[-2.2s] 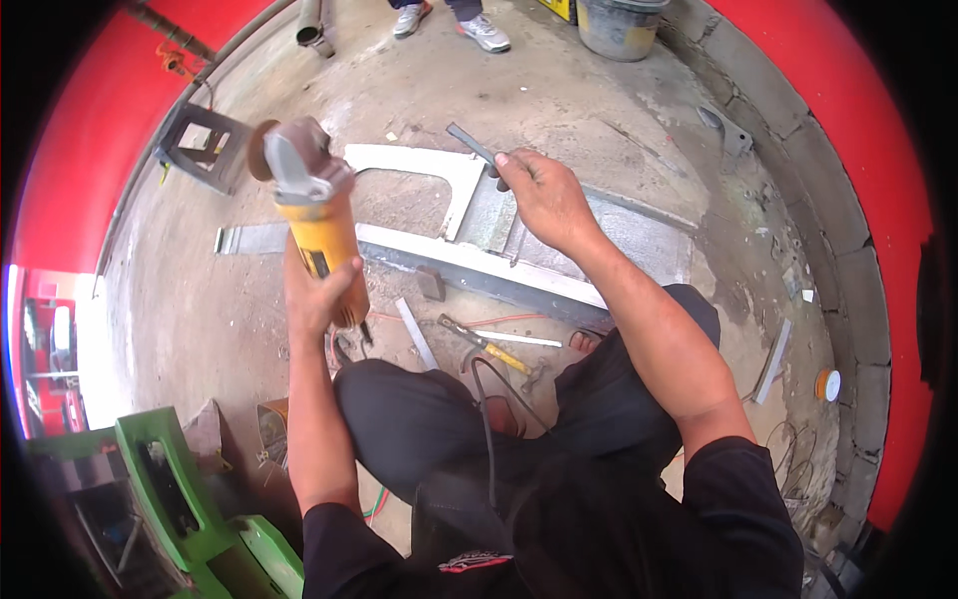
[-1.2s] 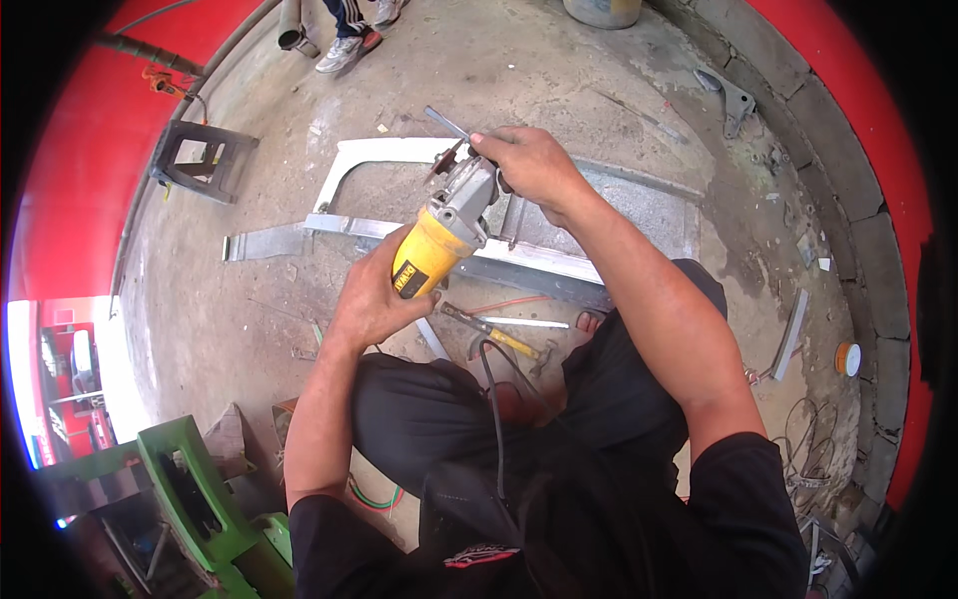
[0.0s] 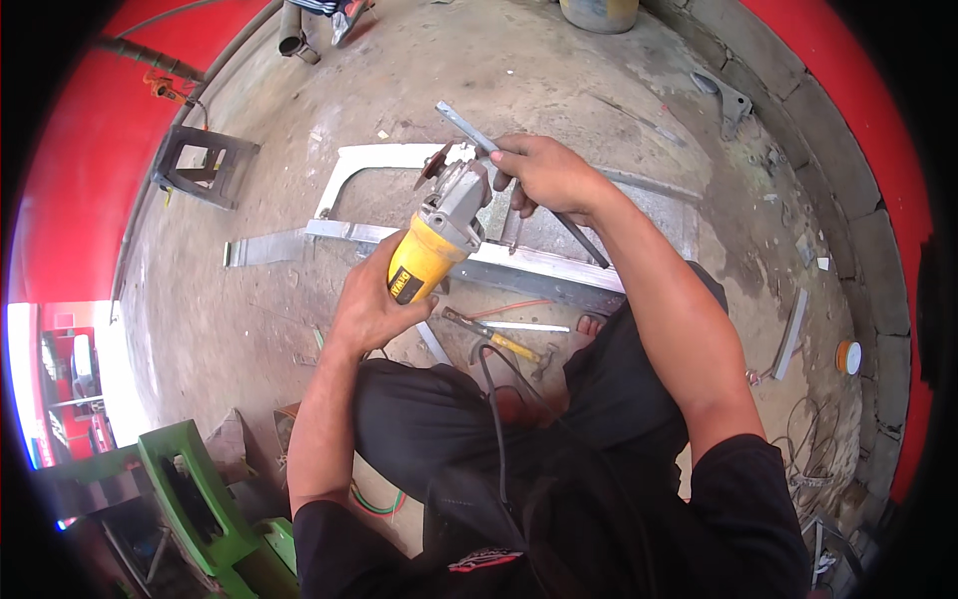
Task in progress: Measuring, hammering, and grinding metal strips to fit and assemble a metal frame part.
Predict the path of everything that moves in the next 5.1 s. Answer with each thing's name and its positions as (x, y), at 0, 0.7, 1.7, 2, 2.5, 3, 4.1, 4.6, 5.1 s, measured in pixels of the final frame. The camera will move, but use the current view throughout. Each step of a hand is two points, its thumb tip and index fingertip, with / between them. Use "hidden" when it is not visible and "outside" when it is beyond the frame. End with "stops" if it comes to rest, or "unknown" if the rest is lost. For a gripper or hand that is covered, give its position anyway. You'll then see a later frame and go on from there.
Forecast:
narrow metal strip: (504, 162) (480, 154) (472, 152) (472, 151) (469, 155) (470, 155) (469, 157) (504, 163) (486, 158)
right hand: (494, 155)/(484, 161) (486, 152)/(484, 176) (485, 146)/(488, 177) (484, 148)/(481, 172) (480, 150)/(489, 174) (486, 148)/(488, 175) (484, 153)/(492, 176) (497, 135)/(493, 172) (487, 156)/(493, 189)

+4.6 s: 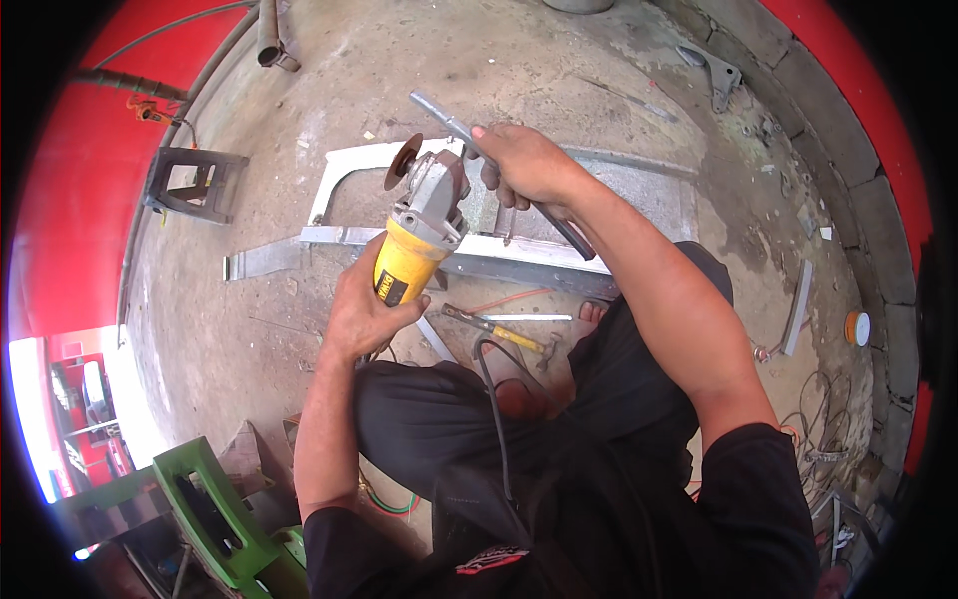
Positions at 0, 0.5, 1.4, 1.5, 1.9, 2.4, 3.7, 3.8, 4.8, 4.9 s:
narrow metal strip: (488, 154) (469, 151) (458, 150) (458, 151) (457, 153) (456, 153) (485, 167) (485, 166) (462, 155) (461, 157)
right hand: (478, 127)/(478, 165) (469, 150)/(480, 182) (467, 148)/(469, 166) (467, 148)/(470, 167) (466, 152)/(468, 170) (465, 153)/(472, 174) (472, 147)/(471, 169) (471, 149)/(470, 171) (469, 151)/(462, 176) (468, 151)/(462, 175)

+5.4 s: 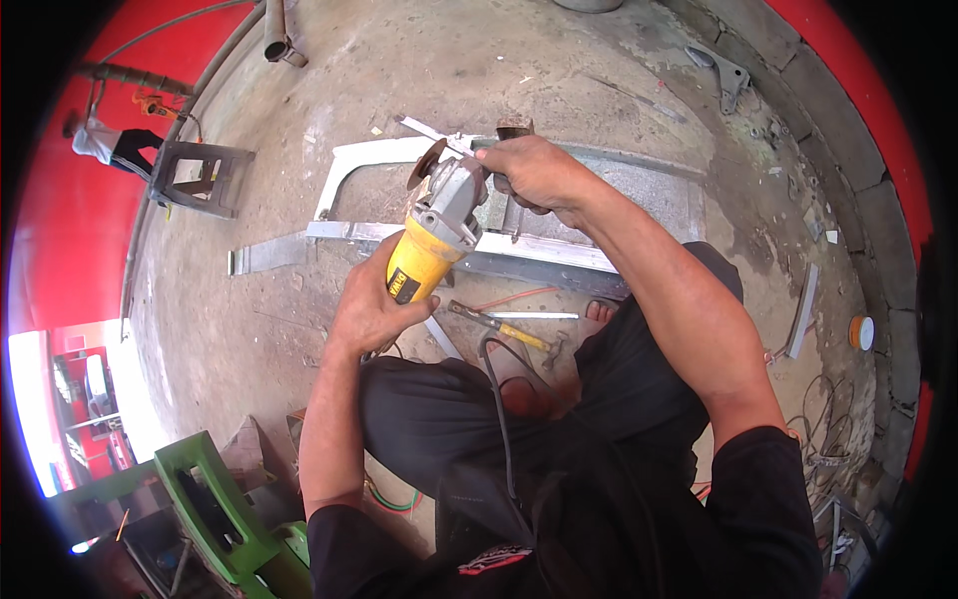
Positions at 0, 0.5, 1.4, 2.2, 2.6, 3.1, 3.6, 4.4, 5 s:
yellow angle grinder: (434, 237) (434, 237) (271, 224) (225, 310) (369, 422) (460, 528) (450, 529) (431, 524) (431, 524)
narrow metal strip: (470, 153) (471, 152) (461, 198) (486, 178) (530, 179) (532, 181) (503, 217) (474, 250) (504, 241)
left hand: (434, 298)/(412, 232) (433, 298)/(412, 231) (341, 175)/(337, 166) (297, 208)/(280, 208) (399, 420)/(371, 411) (462, 518)/(457, 535) (458, 498)/(466, 504) (422, 278)/(409, 272) (442, 288)/(441, 283)
right hand: (478, 150)/(476, 174) (477, 149)/(481, 173) (432, 248)/(443, 183) (472, 208)/(474, 177) (524, 199)/(521, 174) (524, 198)/(519, 181) (505, 227)/(511, 210) (496, 251)/(491, 238) (513, 250)/(511, 239)

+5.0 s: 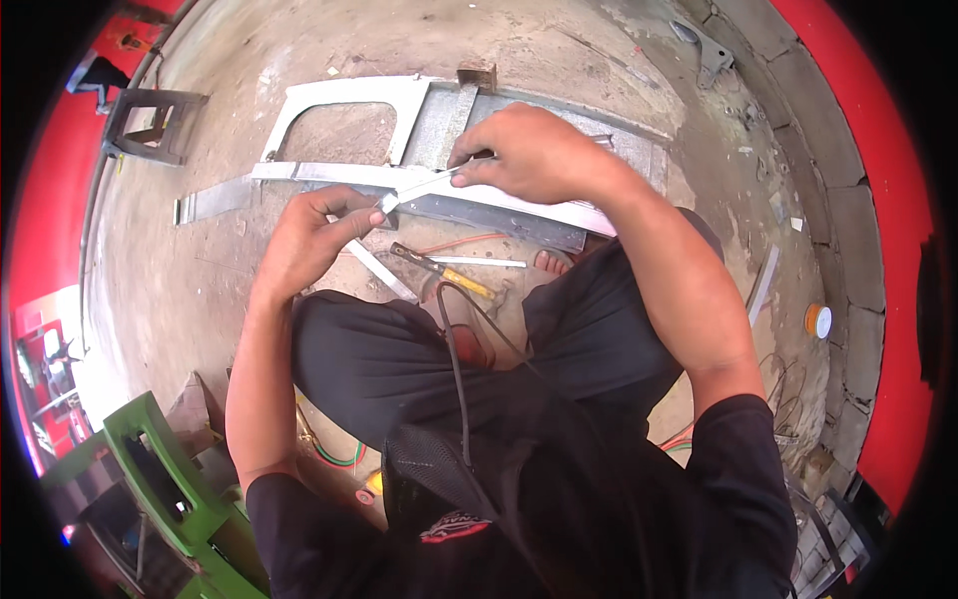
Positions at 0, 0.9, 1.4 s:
narrow metal strip: (446, 174) (609, 164) (577, 208)
left hand: (376, 223)/(376, 219) (258, 220)/(258, 223) (297, 211)/(291, 211)
right hand: (455, 183)/(454, 172) (615, 174)/(616, 159) (579, 211)/(577, 202)

